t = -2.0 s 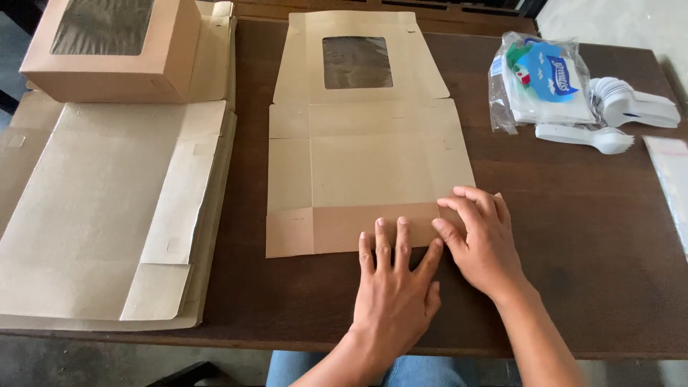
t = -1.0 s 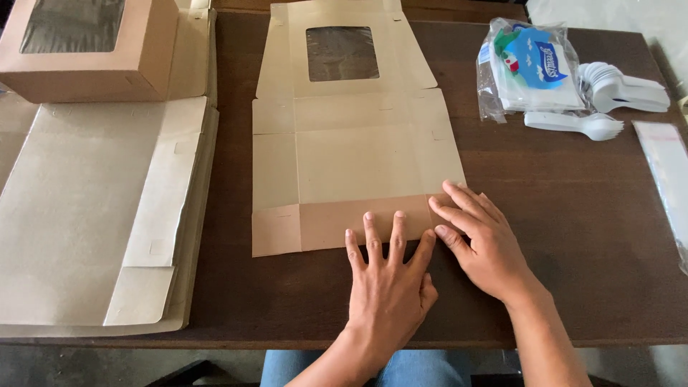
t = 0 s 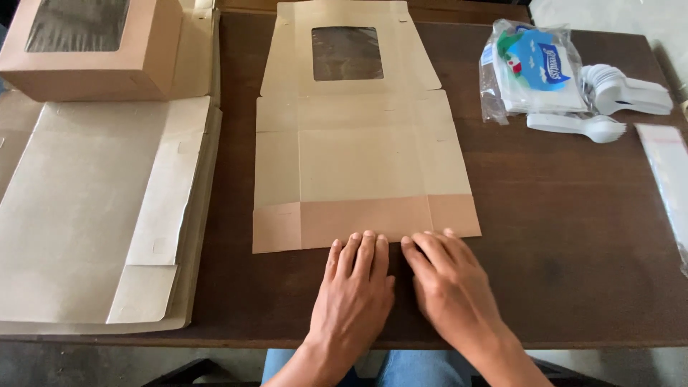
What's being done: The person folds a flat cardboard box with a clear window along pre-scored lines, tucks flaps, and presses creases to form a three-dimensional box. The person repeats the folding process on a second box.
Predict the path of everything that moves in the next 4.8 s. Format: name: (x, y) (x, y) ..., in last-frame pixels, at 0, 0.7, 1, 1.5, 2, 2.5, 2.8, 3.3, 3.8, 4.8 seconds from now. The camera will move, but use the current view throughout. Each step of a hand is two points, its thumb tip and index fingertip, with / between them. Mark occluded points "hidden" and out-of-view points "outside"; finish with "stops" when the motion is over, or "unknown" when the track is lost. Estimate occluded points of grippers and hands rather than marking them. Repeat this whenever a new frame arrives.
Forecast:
left hand: (387, 279)/(382, 238) (361, 274)/(362, 244) (353, 281)/(341, 240) (325, 270)/(325, 245) (296, 269)/(298, 239) (284, 246)/(296, 225) (281, 251)/(296, 228) (280, 251)/(297, 227) (322, 268)/(320, 229) (377, 280)/(374, 236)
right hand: (421, 262)/(405, 241) (383, 267)/(370, 241) (372, 273)/(354, 236) (347, 275)/(330, 245) (315, 275)/(302, 245) (297, 287)/(292, 245) (308, 283)/(304, 243) (413, 271)/(407, 237) (469, 265)/(458, 236) (476, 266)/(461, 237)

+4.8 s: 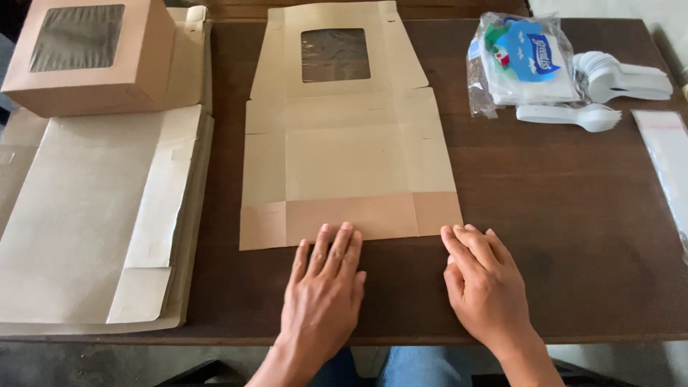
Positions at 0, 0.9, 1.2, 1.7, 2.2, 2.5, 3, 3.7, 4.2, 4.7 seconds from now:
flat cardboard box with clear window: (343, 131) (324, 130) (322, 128) (331, 129) (339, 133) (340, 131) (350, 167) (356, 213) (346, 222) (351, 217)
left hand: (363, 275)/(358, 233) (271, 278)/(269, 239) (268, 276)/(267, 237) (270, 276)/(269, 239) (283, 271)/(275, 243) (298, 259)/(302, 219) (329, 347)/(312, 267) (287, 347)/(297, 327) (281, 363)/(278, 343) (265, 302)/(277, 269)
right hand: (462, 259)/(446, 231) (292, 272)/(280, 239) (293, 276)/(281, 241) (389, 263)/(375, 234) (445, 255)/(433, 232) (438, 258)/(439, 218) (429, 322)/(444, 265) (470, 345)/(454, 323) (465, 307)/(447, 261) (475, 275)/(447, 257)

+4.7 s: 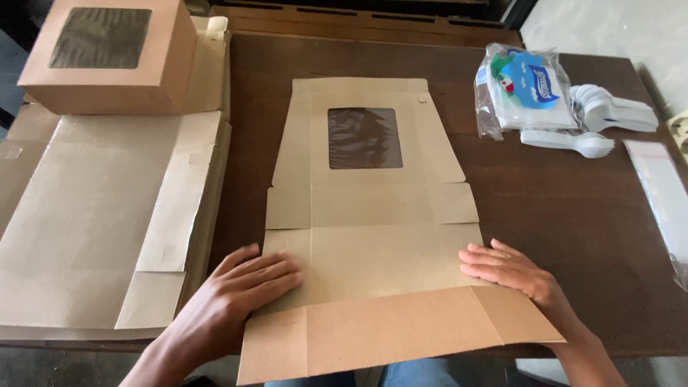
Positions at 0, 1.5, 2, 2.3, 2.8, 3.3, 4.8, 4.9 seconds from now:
flat cardboard box with clear window: (372, 228) (377, 228) (385, 190) (384, 175) (385, 172) stops
left hand: (285, 310)/(299, 277) (302, 267)/(313, 238) (310, 219)/(302, 215) (312, 199)/(302, 210) (314, 207)/(292, 209) (317, 211)/(277, 182) (353, 242)/(368, 212) (348, 241)/(366, 210)
right hand: (492, 288)/(462, 270) (464, 254)/(449, 244) (458, 228)/(458, 228) (453, 222)/(461, 223) (447, 212)/(469, 217) (455, 215)/(479, 229) (424, 160)/(432, 112) (399, 147)/(401, 99)

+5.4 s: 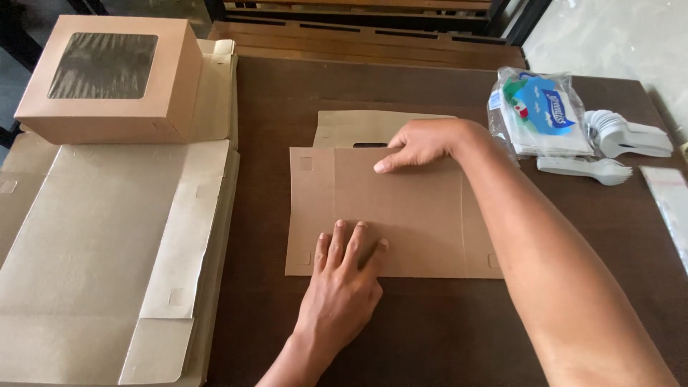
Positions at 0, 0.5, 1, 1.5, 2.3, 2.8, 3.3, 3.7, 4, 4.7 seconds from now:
left hand: (367, 278)/(382, 244) (366, 281)/(381, 243) (362, 276)/(381, 245) (364, 272)/(380, 243) (399, 286)/(409, 261) (433, 311)/(434, 275) (428, 307)/(423, 276) (402, 309)/(405, 281) (384, 305)/(393, 278) (340, 297)/(343, 283)
right hand: (376, 170)/(392, 172) (333, 164)/(359, 164) (420, 151)/(426, 155) (427, 218)/(418, 211) (457, 302)/(443, 279) (457, 306)/(442, 284) (444, 312)/(432, 283) (431, 312)/(419, 280) (417, 310)/(404, 272) (389, 313)/(376, 276)

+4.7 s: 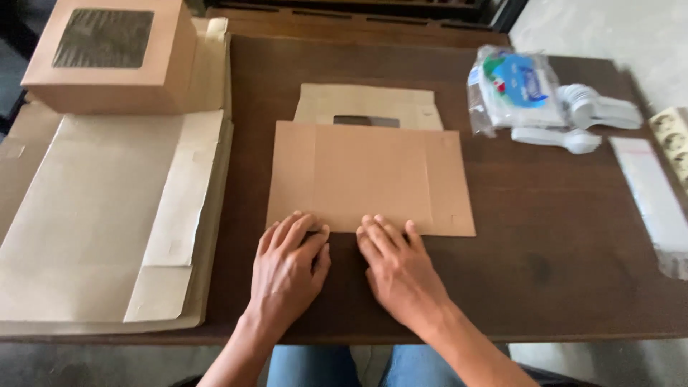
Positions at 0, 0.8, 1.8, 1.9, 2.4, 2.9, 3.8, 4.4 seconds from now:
left hand: (324, 247)/(327, 234) (294, 245)/(301, 228) (305, 247)/(303, 223) (316, 254)/(303, 222) (456, 272)/(442, 227) (377, 265)/(367, 223) (306, 268)/(295, 228) (303, 267)/(294, 228)
right hand: (370, 264)/(358, 231) (306, 255)/(304, 225) (472, 256)/(462, 232) (471, 257)/(462, 232) (477, 257)/(465, 232) (479, 258)/(464, 234) (351, 258)/(333, 230) (375, 256)/(360, 230)

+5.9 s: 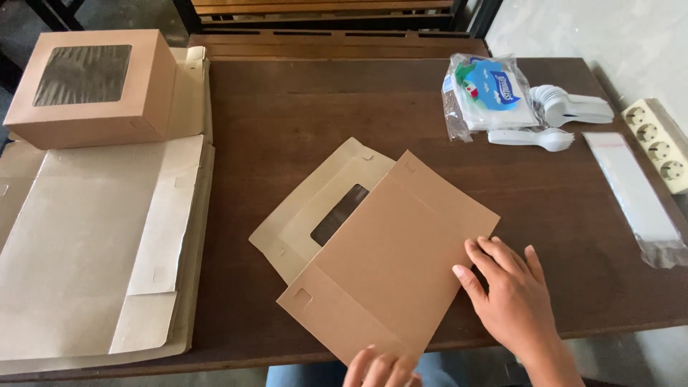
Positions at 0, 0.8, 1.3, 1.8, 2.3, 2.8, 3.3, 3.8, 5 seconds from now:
flat cardboard box with clear window: (376, 249) (402, 274) (386, 271) (372, 230) (352, 176) (351, 179) (345, 170) (339, 153) (340, 150)
left hand: (409, 363)/(409, 365) (389, 320)/(399, 282) (401, 327)/(412, 287) (376, 256)/(384, 237) (367, 187)/(374, 176) (369, 273)/(370, 209) (364, 250)/(365, 202) (364, 229)/(362, 190) (359, 211)/(351, 211)
right hand: (460, 273)/(470, 246) (470, 230)/(459, 204) (388, 189)/(370, 175) (295, 180)/(298, 166) (415, 211)/(406, 187) (417, 258)/(418, 219) (411, 240)/(410, 210) (373, 225)/(371, 197) (382, 208)/(379, 207)

